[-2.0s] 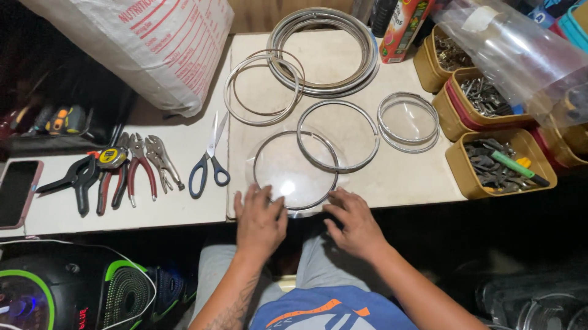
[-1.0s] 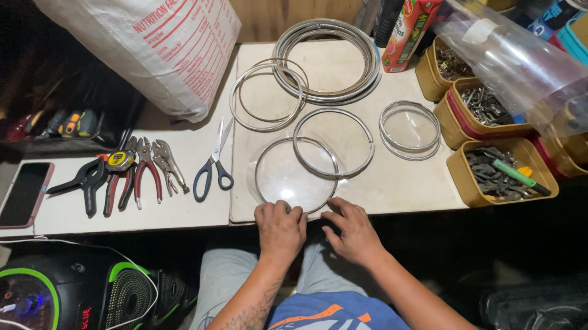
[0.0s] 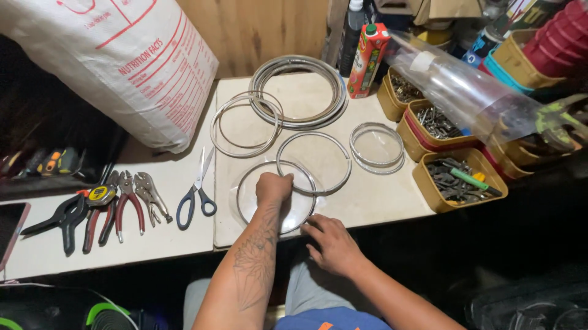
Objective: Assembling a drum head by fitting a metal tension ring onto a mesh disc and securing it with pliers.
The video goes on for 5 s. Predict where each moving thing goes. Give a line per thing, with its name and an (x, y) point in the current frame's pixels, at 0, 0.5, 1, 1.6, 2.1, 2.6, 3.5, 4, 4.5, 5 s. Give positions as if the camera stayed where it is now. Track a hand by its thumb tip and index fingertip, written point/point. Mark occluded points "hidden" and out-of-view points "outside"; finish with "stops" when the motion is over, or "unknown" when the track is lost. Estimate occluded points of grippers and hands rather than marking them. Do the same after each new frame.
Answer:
silver metal tension ring: (314, 163) (317, 155) (313, 164) (325, 171) (385, 180) (397, 206) (309, 211) (295, 207) stops
clear drum head disc with wire rim: (277, 197) (277, 197) (277, 197) (277, 197) (278, 193) (276, 194) (292, 194) (293, 204) stops
left hand: (291, 175)/(280, 184) (284, 175)/(286, 183) (286, 181)/(285, 185) (286, 183)/(281, 187) (285, 246)/(279, 232) (275, 238)/(276, 239) (300, 224)/(299, 223) (303, 247)/(300, 247) (258, 248)/(261, 254) (294, 250)/(295, 253)
right hand: (309, 247)/(303, 227) (316, 237)/(317, 220) (325, 222)/(324, 215) (374, 180)/(367, 184) (424, 198)/(418, 197) (436, 225)/(431, 225) (323, 244)/(320, 251) (305, 249)/(305, 248) (335, 238)/(337, 241) (310, 248)/(306, 237)

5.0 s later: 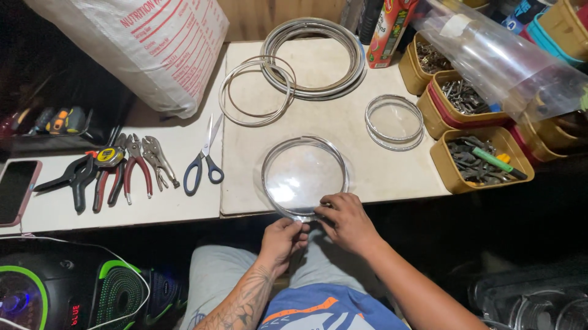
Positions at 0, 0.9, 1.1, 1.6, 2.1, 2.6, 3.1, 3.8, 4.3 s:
left hand: (301, 222)/(302, 225) (310, 217)/(314, 214) (312, 214)/(315, 216) (304, 209)/(303, 215) (306, 210)/(305, 219) stops
right hand: (317, 221)/(315, 210) (320, 211)/(318, 206) (324, 218)/(313, 208) (339, 202)/(338, 192) (324, 204)/(319, 224) (324, 209)/(325, 219) (342, 197)/(334, 206) (337, 196)/(334, 202) (334, 196)/(340, 202)

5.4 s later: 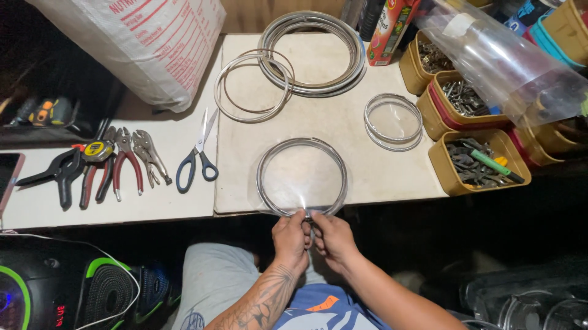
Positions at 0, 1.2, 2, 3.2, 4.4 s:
left hand: (302, 210)/(297, 223) (304, 224)/(303, 233) (294, 215)/(294, 226) (292, 217)/(296, 221) (292, 214)/(294, 217)
right hand: (312, 211)/(319, 229) (317, 207)/(326, 218) (321, 224)/(318, 234) (306, 220)/(311, 213) (304, 210)/(308, 215)

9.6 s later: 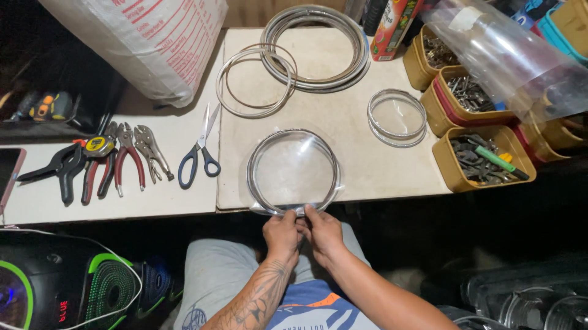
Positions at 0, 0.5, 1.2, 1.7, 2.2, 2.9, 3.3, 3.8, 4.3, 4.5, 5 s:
left hand: (295, 214)/(297, 217) (292, 214)/(294, 217) (291, 213)/(294, 218) (292, 213)/(293, 217) (290, 212)/(292, 216) (288, 213)/(291, 217) (286, 212)/(288, 216) (291, 212)/(294, 215) (285, 215)/(285, 217) (249, 228)/(251, 230) (162, 186)/(157, 180)
right hand: (306, 204)/(304, 213) (340, 178)/(348, 180) (342, 186)/(344, 189) (341, 187)/(345, 190) (303, 213)/(303, 225) (303, 207)/(301, 222) (301, 214)/(303, 213) (302, 209)/(302, 220) (301, 208)/(300, 219) (303, 206)/(302, 220) (304, 205)/(302, 215)

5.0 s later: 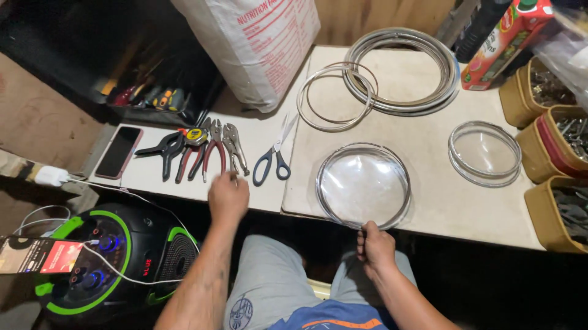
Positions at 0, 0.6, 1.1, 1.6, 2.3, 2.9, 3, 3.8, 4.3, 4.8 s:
silver locking pliers: (234, 148) (240, 133) (171, 157) (324, 253) (355, 253) (332, 261) (298, 236) (270, 194) (271, 198) (272, 199)
left hand: (239, 180)/(235, 174) (237, 151)/(230, 142) (216, 168)/(187, 155) (330, 286)/(331, 240) (353, 282)/(349, 239) (333, 291)/(342, 269) (296, 262)/(309, 239) (244, 213)/(250, 203) (250, 236)/(251, 211) (257, 238)/(246, 216)

